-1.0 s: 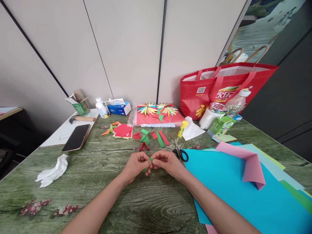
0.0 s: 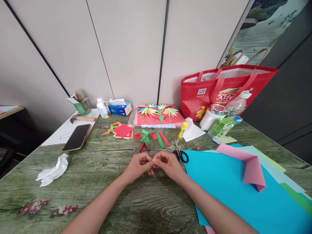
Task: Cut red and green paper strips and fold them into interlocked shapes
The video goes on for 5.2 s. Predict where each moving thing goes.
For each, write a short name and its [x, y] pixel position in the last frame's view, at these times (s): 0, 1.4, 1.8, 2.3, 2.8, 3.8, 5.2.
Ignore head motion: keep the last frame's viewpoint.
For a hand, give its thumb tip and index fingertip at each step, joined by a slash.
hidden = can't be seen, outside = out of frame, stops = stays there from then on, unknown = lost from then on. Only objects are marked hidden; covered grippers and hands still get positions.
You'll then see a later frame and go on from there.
green folded paper strip: [151, 167] [151, 161] [154, 164] [155, 164] [152, 159] [154, 163] [154, 163]
left hand: [157, 163]/[154, 166] [155, 160]/[152, 159] [156, 161]/[152, 164] [156, 162]/[152, 164] [153, 157]/[148, 161] [155, 161]/[151, 164] [156, 162]/[152, 165]
right hand: [152, 160]/[154, 163] [153, 159]/[156, 157] [154, 159]/[155, 157] [154, 159]/[155, 157] [154, 160]/[154, 163] stops

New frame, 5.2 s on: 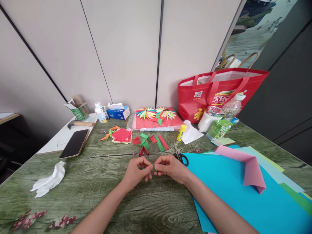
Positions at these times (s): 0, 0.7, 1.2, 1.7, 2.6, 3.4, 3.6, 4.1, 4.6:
left hand: [156, 166]/[152, 170] [156, 167]/[154, 171] [156, 167]/[154, 171] [156, 165]/[154, 170] [157, 168]/[153, 169] [154, 170]/[149, 163] [153, 165]/[146, 160] [153, 162]/[149, 160] [156, 166]/[152, 161]

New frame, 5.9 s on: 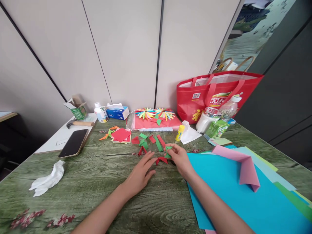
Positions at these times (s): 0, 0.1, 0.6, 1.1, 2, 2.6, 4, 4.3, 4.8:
green folded paper strip: [168, 153] [167, 154] [161, 156] [161, 156] [159, 159] [160, 163] [159, 161] [158, 157] [154, 155]
red folded paper strip: [161, 161] [161, 161] [152, 162] [148, 160] [151, 160] [152, 161] [149, 165] [149, 164] [148, 162]
left hand: [154, 171]/[159, 160] [155, 175]/[161, 161] [154, 166]/[155, 160] [150, 158]/[149, 156] [155, 164]/[157, 160] [152, 160]/[152, 168] [153, 163]/[154, 163] [152, 162]/[154, 163] [150, 160]/[151, 157]
right hand: [167, 148]/[167, 146] [165, 152]/[164, 148] [156, 161]/[157, 153] [155, 161]/[157, 153] [154, 161]/[152, 156] [153, 162]/[152, 161] [153, 163]/[152, 158] [154, 162]/[154, 152] [155, 159]/[156, 156]

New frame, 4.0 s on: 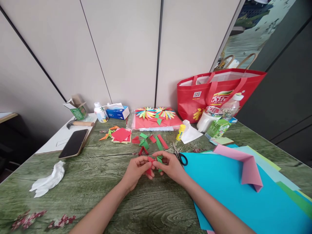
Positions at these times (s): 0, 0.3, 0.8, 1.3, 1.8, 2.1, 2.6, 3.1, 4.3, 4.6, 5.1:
green folded paper strip: [159, 161] [158, 157] [154, 155] [152, 156] [153, 162] [150, 161] [152, 162] [151, 162] [148, 161] stops
left hand: [154, 163]/[155, 163] [153, 162]/[155, 163] [151, 160]/[152, 158] [153, 162]/[154, 163] [154, 163]/[154, 163] [155, 165]/[155, 161] [153, 162]/[155, 161] [153, 164]/[153, 161] [150, 162]/[149, 159] [149, 161]/[148, 159] [151, 162]/[150, 159]
right hand: [153, 163]/[152, 158] [155, 162]/[155, 152] [156, 159]/[157, 156] [154, 160]/[158, 160] [153, 165]/[153, 164] [155, 162]/[152, 159] [152, 163]/[154, 160] [154, 162]/[155, 157] [151, 165]/[152, 167] [154, 167]/[148, 167] [153, 170]/[146, 172]

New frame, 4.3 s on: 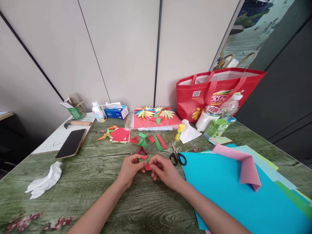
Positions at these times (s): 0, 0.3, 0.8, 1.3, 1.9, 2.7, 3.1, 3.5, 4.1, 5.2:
green folded paper strip: [147, 161] [145, 159] [147, 161] [146, 161] [149, 162] [149, 158] [149, 157] [147, 156] [151, 156] [151, 157]
red folded paper strip: [147, 164] [146, 164] [147, 165] [148, 161] [153, 161] [155, 160] [155, 160] [153, 159] [150, 160] [155, 160]
left hand: [149, 162]/[148, 159] [148, 161]/[146, 159] [149, 162]/[149, 159] [150, 164]/[150, 163] [151, 164]/[149, 153] [151, 163]/[151, 166] [152, 164]/[151, 163] [149, 161]/[149, 163] [150, 161]/[150, 162] [152, 163]/[152, 165]
right hand: [150, 165]/[151, 167] [152, 167]/[146, 167] [152, 170]/[145, 172] [148, 170]/[150, 170] [149, 169]/[154, 162] [150, 163]/[153, 161] [151, 163]/[153, 161] [152, 160]/[152, 154] [152, 161]/[154, 158] [152, 164]/[155, 159]

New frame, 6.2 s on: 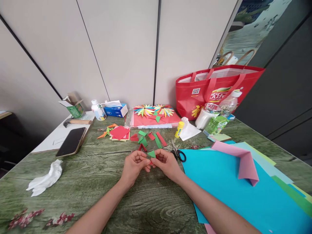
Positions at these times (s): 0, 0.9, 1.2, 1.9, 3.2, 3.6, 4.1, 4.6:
green folded paper strip: [152, 154] [155, 153] [155, 153] [154, 153] [146, 154] stops
red folded paper strip: [150, 159] [152, 159] [152, 160] [152, 159] [152, 152] [152, 152] [152, 151] [150, 153]
left hand: [152, 159]/[147, 158] [151, 161]/[148, 168] [151, 161]/[151, 167] [152, 160]/[148, 168] [151, 157]/[151, 163] stops

